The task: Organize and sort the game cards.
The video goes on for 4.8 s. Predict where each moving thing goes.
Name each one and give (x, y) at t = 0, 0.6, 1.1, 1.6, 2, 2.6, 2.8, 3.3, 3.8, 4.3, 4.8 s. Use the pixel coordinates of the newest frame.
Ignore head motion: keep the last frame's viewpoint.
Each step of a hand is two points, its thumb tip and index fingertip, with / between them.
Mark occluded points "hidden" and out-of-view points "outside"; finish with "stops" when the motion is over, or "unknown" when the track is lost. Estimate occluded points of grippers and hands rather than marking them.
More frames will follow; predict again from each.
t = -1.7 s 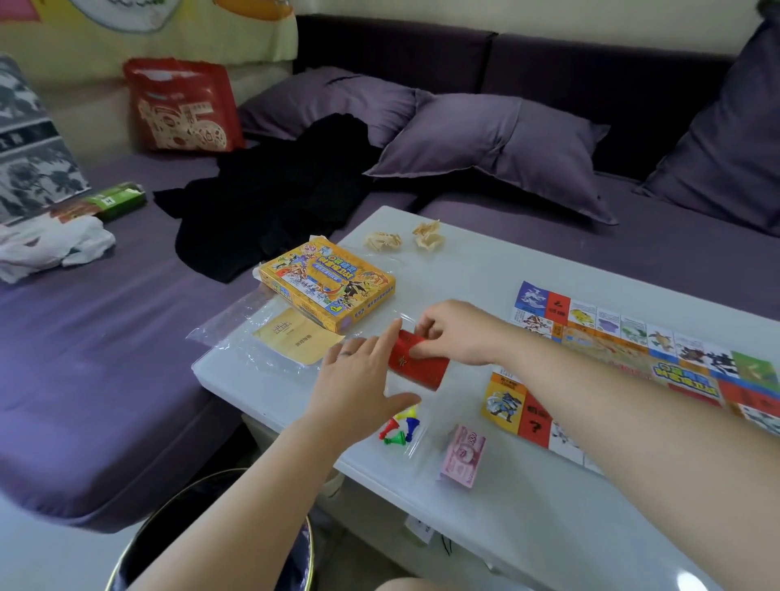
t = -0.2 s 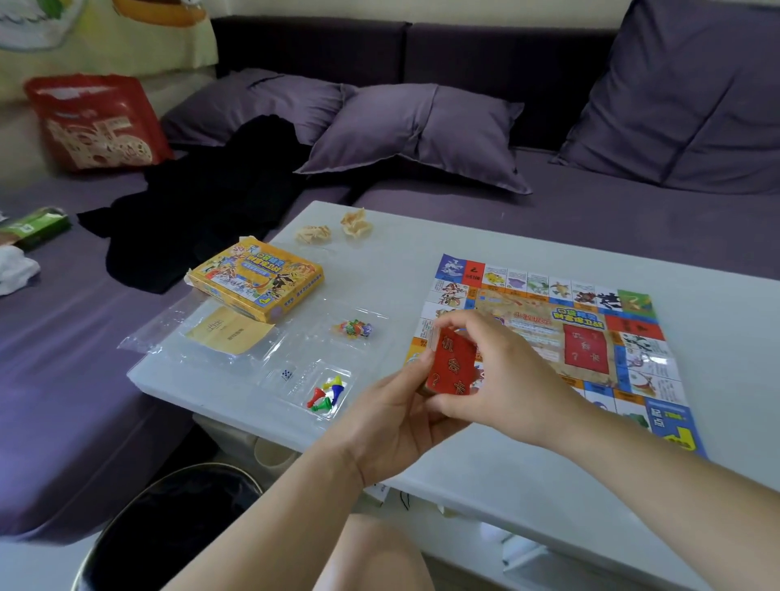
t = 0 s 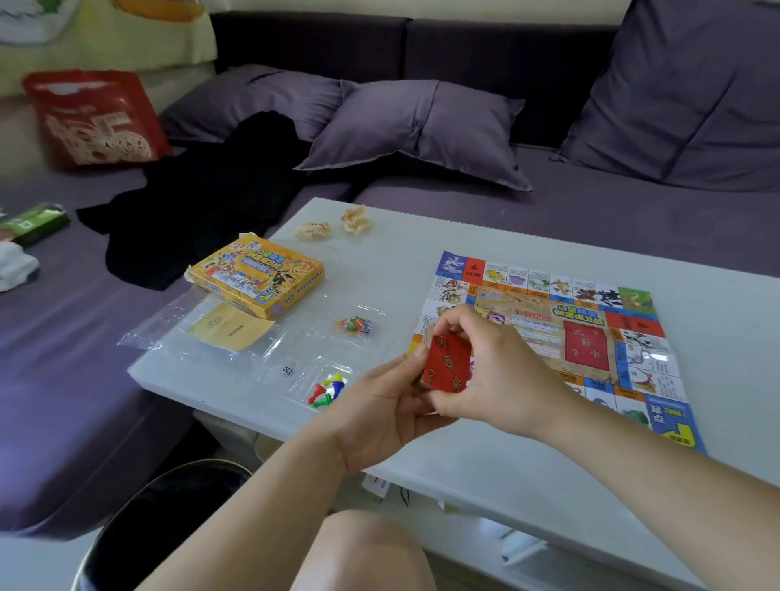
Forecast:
deck of game cards: (447, 363) (426, 431) (432, 424) stops
bunch of colorful star tokens: (355, 325) (355, 325) (355, 325) (355, 325) (353, 325) (357, 326) (358, 327) (356, 328) (358, 329) (360, 328) (367, 290)
left hand: (427, 347)/(458, 361) (345, 340)/(353, 341) (319, 325)/(323, 309) (322, 331)/(328, 306) (323, 330)/(325, 316) (325, 331)/(327, 321) (324, 332)/(326, 321) (325, 330)/(328, 320) (325, 330)/(328, 322) (325, 331)/(327, 323) (324, 320)/(324, 305)
right hand: (421, 393)/(430, 336) (407, 442)/(420, 412) (374, 309)/(360, 306) (358, 311)/(320, 314) (363, 325)/(332, 322) (364, 330)/(342, 321) (362, 334)/(343, 326) (360, 332)/(345, 324) (360, 335)/(350, 330) (360, 336)/(354, 331) (362, 306)/(361, 303)

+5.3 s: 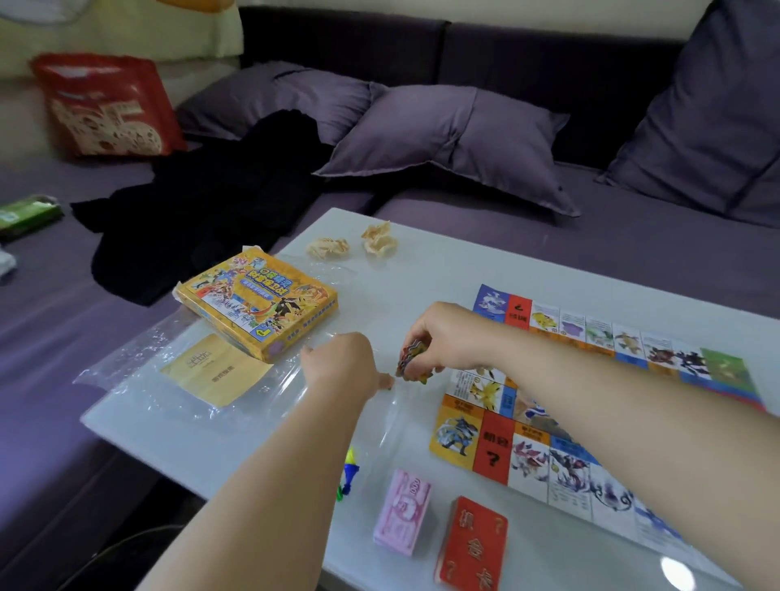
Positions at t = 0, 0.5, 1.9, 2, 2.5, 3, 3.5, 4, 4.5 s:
bunch of colorful star tokens: (412, 358) (409, 362) (406, 361) (406, 361) (504, 395) outside outside outside outside
green star token: hidden hidden hidden hidden (446, 397) outside hidden hidden hidden
left hand: (390, 377)/(359, 368) (362, 373)/(357, 358) (365, 377)/(354, 362) (363, 372)/(354, 359) (439, 376)/(443, 380) outside/(541, 576) outside/(541, 542) outside/(569, 543) (570, 578)/(560, 508)
right hand: (402, 377)/(401, 369) (395, 375)/(395, 360) (393, 373)/(393, 360) (393, 374)/(393, 360) (484, 417)/(484, 406) outside outside/(555, 551) outside/(570, 553) outside/(560, 534)

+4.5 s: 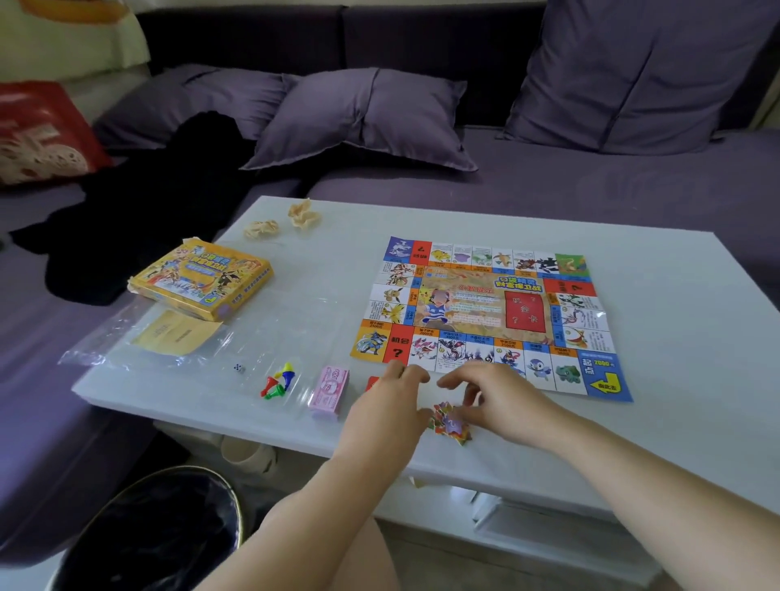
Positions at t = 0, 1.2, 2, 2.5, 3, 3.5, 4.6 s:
bunch of colored pawns: (278, 381) (272, 385) (275, 375) (280, 367) (287, 371) hidden (729, 428)
small white die: (239, 368) (240, 366) (250, 371) (264, 364) (270, 356) (380, 283) (716, 424)
left hand: (431, 397)/(426, 361) (232, 365)/(235, 359) (252, 373)/(257, 370) (261, 365)/(266, 365) (267, 359)/(272, 352) (374, 284)/(380, 278) (719, 424)/(714, 420)
right hand: (445, 410)/(430, 379) (278, 377)/(286, 377) (264, 384)/(260, 367) (281, 372)/(277, 372) (283, 367)/(275, 371) (386, 305)/(376, 295) (730, 434)/(715, 407)

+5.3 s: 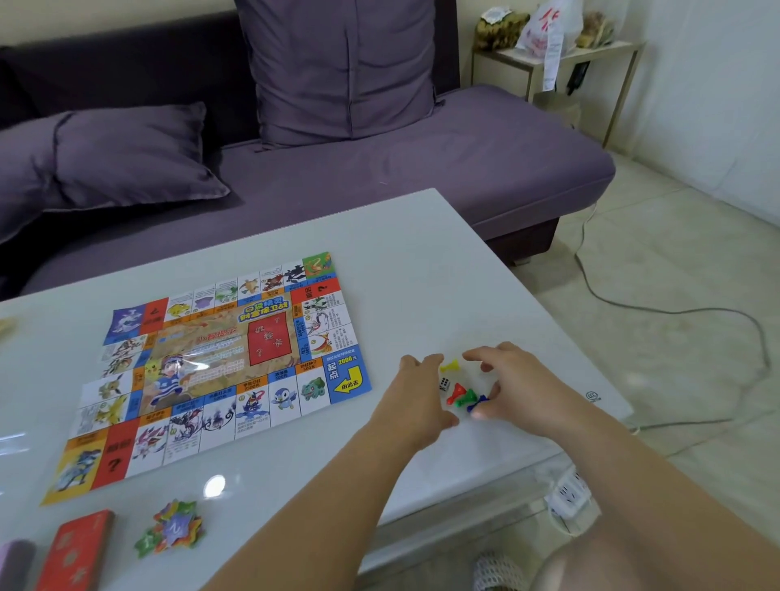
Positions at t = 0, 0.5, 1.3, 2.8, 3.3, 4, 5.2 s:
deck of game cards: (76, 554) hidden hidden (74, 566) (68, 574) outside (288, 564)
bunch of colored pawns: (462, 389) (473, 338) (478, 324) stops
small white die: (444, 384) (457, 339) (464, 329) stops
left hand: (460, 413)/(442, 348) (473, 346)/(462, 325) (471, 336)/(456, 299) outside outside (16, 574)/(27, 575) (310, 554)/(326, 522)
right hand: (466, 407)/(457, 345) (474, 347)/(463, 318) (474, 334)/(474, 296) outside/(91, 518) outside/(87, 523) outside (325, 510)/(324, 527)

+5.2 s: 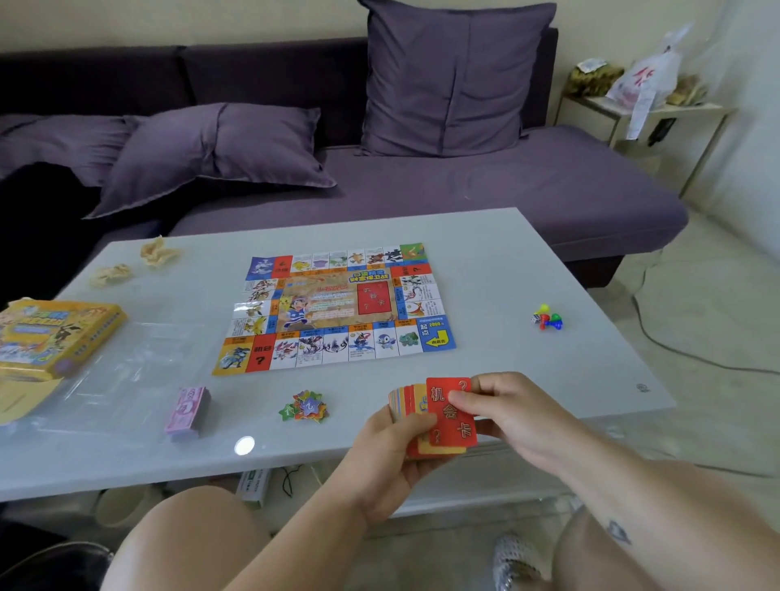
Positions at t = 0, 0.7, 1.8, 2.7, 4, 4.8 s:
deck of game cards: (418, 420) (351, 418) (398, 404) (362, 403) (349, 416) (372, 407)
red chance card: (452, 412) (406, 405) hidden hidden hidden hidden
yellow game card: hidden (344, 410) (444, 385) stops
blue game card: hidden hidden hidden hidden (342, 408) (398, 393)
left hand: (438, 413)/(448, 400) (368, 414)/(369, 404) (410, 404)/(403, 390) (377, 394)/(380, 384) (356, 399)/(362, 400) (402, 400)/(401, 390)
right hand: (444, 395)/(441, 407) (402, 392)/(411, 370) (461, 376)/(468, 355) (393, 376)/(391, 375) (398, 420)/(399, 387) (444, 378)/(438, 380)

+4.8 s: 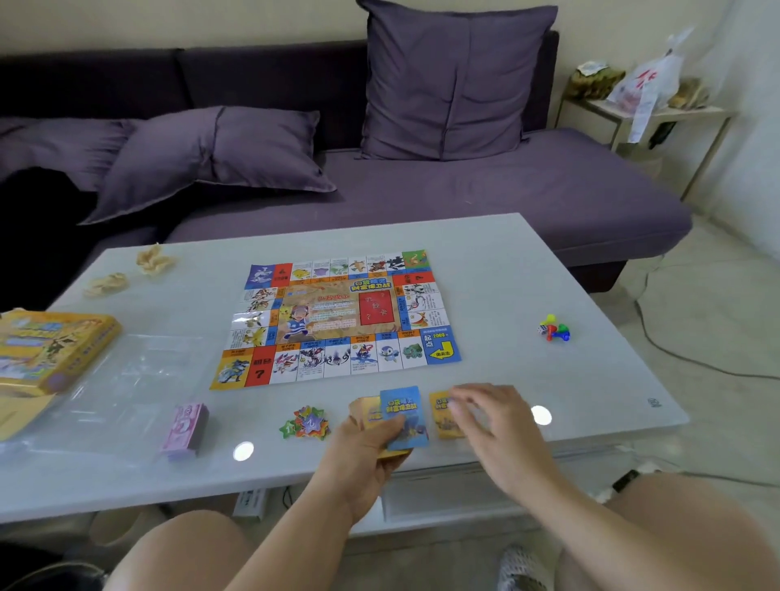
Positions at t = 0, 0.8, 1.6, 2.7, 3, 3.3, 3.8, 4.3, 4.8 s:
deck of game cards: (377, 426) (380, 426) (414, 423) (322, 422) (360, 422) (403, 417) (439, 409) (469, 392) (444, 405)
blue game card: (405, 417) (509, 399) (509, 399) (509, 399) (509, 399) hidden hidden hidden hidden
yellow game card: (369, 420) (384, 425) (431, 420) hidden hidden hidden hidden hidden hidden
blue game card: hidden hidden hidden (331, 418) (381, 417) (449, 411) (515, 392) hidden hidden
blue game card: hidden hidden hidden hidden hidden (422, 415) (471, 406) (522, 381) hidden
left hand: (407, 419)/(406, 408) (392, 420)/(398, 413) (440, 420)/(439, 407) (335, 411)/(341, 395) (387, 416)/(392, 399) (428, 414)/(438, 398) (468, 407)/(465, 393) (498, 385)/(498, 380) (481, 408)/(481, 393)
right hand: (451, 396)/(444, 397) (457, 431)/(440, 430) (429, 405)/(439, 412) (391, 387)/(407, 367) (381, 408)/(395, 401) (450, 405)/(452, 405) (521, 386)/(522, 393) (527, 378)/(519, 372) (477, 389)/(484, 400)

